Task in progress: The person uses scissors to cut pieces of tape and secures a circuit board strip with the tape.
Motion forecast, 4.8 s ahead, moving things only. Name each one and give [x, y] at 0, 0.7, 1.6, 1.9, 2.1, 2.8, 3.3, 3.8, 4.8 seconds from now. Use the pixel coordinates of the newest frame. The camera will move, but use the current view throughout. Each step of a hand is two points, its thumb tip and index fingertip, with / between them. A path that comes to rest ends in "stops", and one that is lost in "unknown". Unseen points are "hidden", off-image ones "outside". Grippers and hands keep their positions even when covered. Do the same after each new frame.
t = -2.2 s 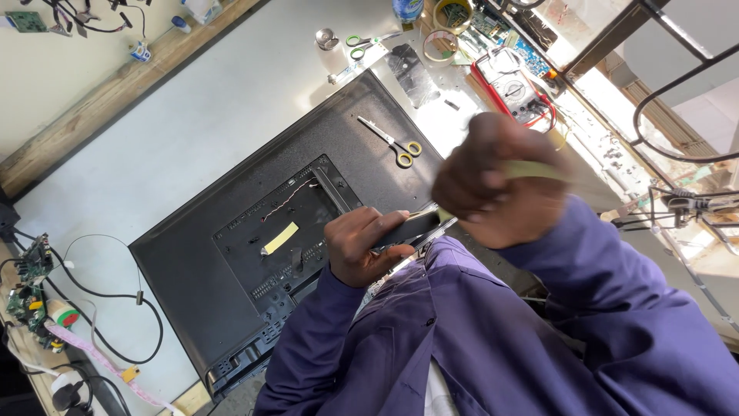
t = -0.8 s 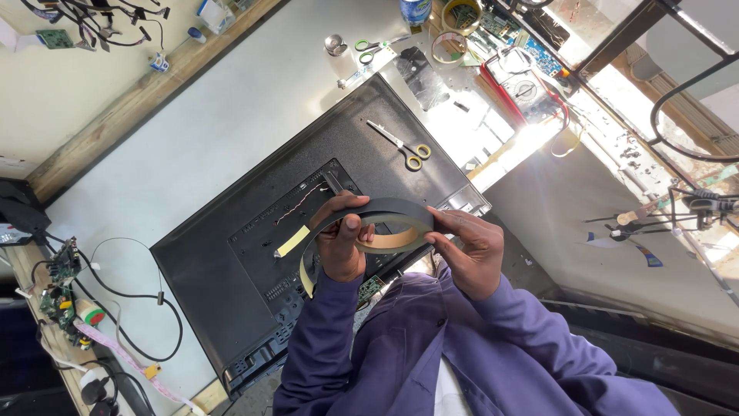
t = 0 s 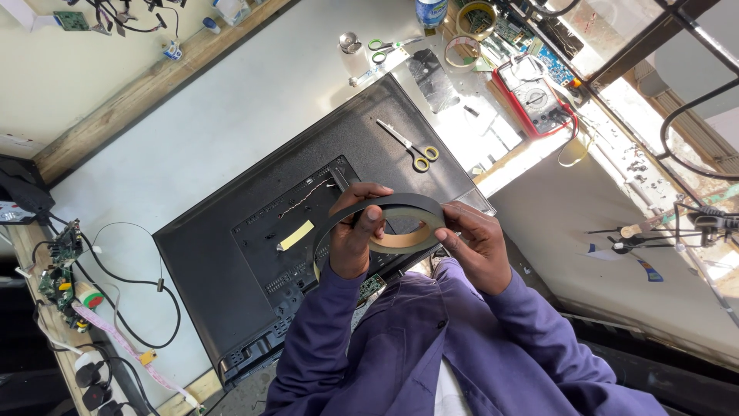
black tape roll with yellow backing: [400, 223] [445, 192] [426, 199] [432, 198] [434, 197] [434, 186] [445, 185] [428, 160] [336, 118]
left hand: [376, 206]/[388, 193] [421, 266]/[416, 273] [396, 209]/[387, 182] [399, 202]/[395, 179] [403, 212]/[394, 185] [399, 200]/[391, 171] [398, 187]/[393, 167] [377, 170]/[379, 158] [319, 154]/[334, 145]
right hand: [437, 229]/[432, 217] [464, 196]/[458, 184] [441, 202]/[437, 187] [441, 197]/[438, 183] [442, 197]/[437, 185] [447, 189]/[441, 180] [405, 232]/[382, 208] [401, 243]/[396, 253] [379, 230]/[378, 243]

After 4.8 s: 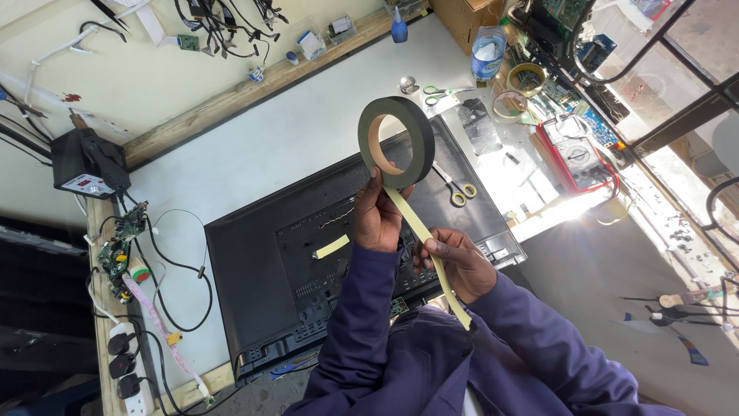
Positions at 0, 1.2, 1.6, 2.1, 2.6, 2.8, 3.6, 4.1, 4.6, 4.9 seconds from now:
black tape roll with yellow backing: [396, 142] [407, 187] [428, 221] [441, 254] [431, 269] [432, 273] [428, 274] [420, 267] [413, 265] [428, 291]
left hand: [373, 172]/[387, 167] [384, 196]/[391, 185] [393, 206]/[403, 191] [407, 244]/[420, 225] [431, 230]/[435, 227] [436, 234]/[438, 230] [438, 238]/[437, 234] [430, 237]/[428, 230] [423, 242]/[421, 227] [420, 277]/[420, 257]
right hand: [420, 243]/[417, 255] [443, 228]/[442, 241] [479, 233]/[440, 257] [468, 319]/[455, 229] [441, 306]/[458, 232] [441, 306]/[458, 232] [455, 327]/[449, 236] [462, 254]/[455, 261] [476, 267]/[473, 291] [476, 300]/[474, 319]

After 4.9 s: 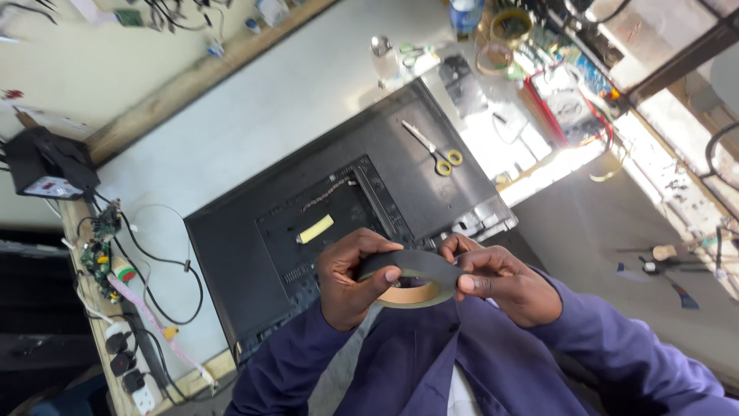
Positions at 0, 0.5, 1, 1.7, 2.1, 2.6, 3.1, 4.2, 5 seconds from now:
black tape roll with yellow backing: [409, 277] [425, 316] [422, 321] [417, 320] [419, 317] [414, 313] [417, 312] [405, 315] [405, 311]
left hand: [397, 265]/[397, 243] [407, 299]/[415, 287] [430, 312]/[436, 281] [426, 308]/[431, 297] [430, 310]/[430, 299] [424, 315]/[426, 306] [428, 319]/[422, 312] [413, 311]/[416, 293] [426, 328]/[419, 307]
right hand: [460, 282]/[459, 300] [468, 313]/[470, 334] [465, 322]/[466, 341] [458, 321]/[458, 336] [459, 295]/[461, 313] [419, 279]/[425, 300] [427, 284]/[430, 305] [429, 303]/[431, 319] [438, 300]/[445, 321]

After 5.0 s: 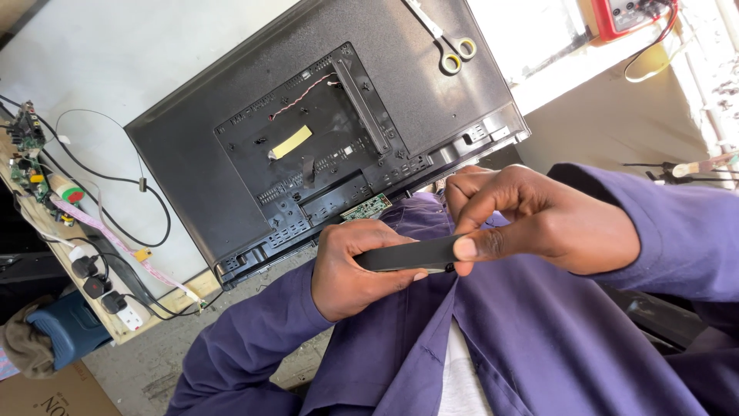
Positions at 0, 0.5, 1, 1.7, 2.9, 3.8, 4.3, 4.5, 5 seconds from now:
black tape roll with yellow backing: [404, 257] [405, 248] [412, 252] [403, 242] [398, 237] [389, 239] stops
left hand: [428, 271]/[420, 248] [421, 260]/[414, 230] [421, 252]/[412, 226] [405, 233]/[394, 214] [383, 213]/[386, 202] [396, 217]/[396, 203] [392, 220]/[390, 207] [386, 223]/[385, 210] [384, 224]/[381, 211]
right hand: [453, 252]/[458, 274] [464, 243]/[461, 261] [452, 248]/[456, 265] [436, 238]/[452, 256] [421, 213]/[419, 212] [417, 218]/[419, 222] [430, 218]/[436, 233] [425, 225]/[434, 237] [419, 224]/[429, 236]

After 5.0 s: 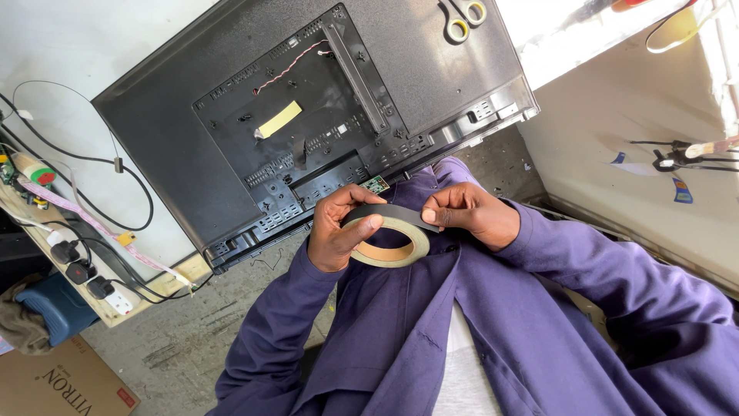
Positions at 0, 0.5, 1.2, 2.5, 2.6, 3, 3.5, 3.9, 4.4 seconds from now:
black tape roll with yellow backing: [386, 236] [379, 229] [379, 219] [448, 161] [477, 129] outside outside outside hidden
left hand: [384, 218]/[380, 203] [374, 210]/[371, 193] [358, 196]/[360, 186] [423, 137]/[425, 118] [427, 135]/[420, 82] [406, 148]/[413, 130] [369, 169]/[367, 151] [374, 164]/[374, 149] [365, 195]/[368, 178]
right hand: [420, 217]/[431, 229] [410, 210]/[420, 220] [412, 206]/[407, 214] [485, 158]/[486, 141] [527, 123]/[523, 118] outside outside outside outside

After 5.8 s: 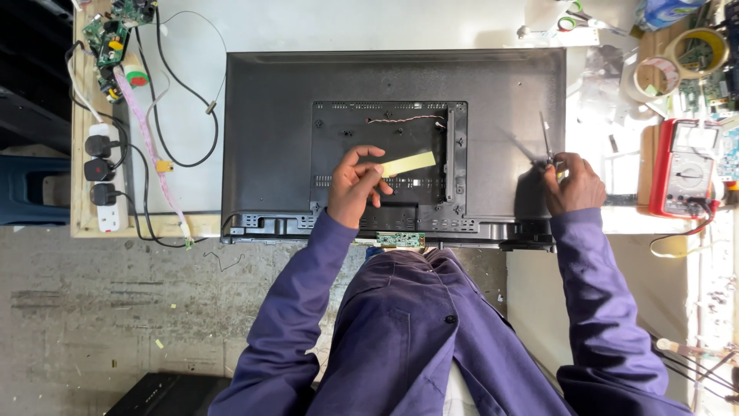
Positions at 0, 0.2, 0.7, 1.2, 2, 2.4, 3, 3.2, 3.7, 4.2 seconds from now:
yellow and black handled scissors: [551, 155] [564, 179] [478, 302] [470, 270] [466, 243] stops
short yellow-backed tape strip: [406, 164] [420, 172] [454, 187] [461, 195] [474, 212] stops
left hand: [381, 167]/[383, 157] [391, 177]/[403, 169] [423, 193]/[439, 184] [427, 202]/[444, 187] [444, 218]/[461, 202] [445, 219]/[463, 206] stops
right hand: [551, 167]/[556, 164] [549, 191]/[548, 185] [488, 317]/[472, 304] [478, 307]/[466, 274] [472, 291]/[454, 248] [473, 287]/[453, 248] [472, 289]/[453, 249] [472, 289]/[453, 251] [468, 292]/[452, 259] [464, 288]/[450, 260]

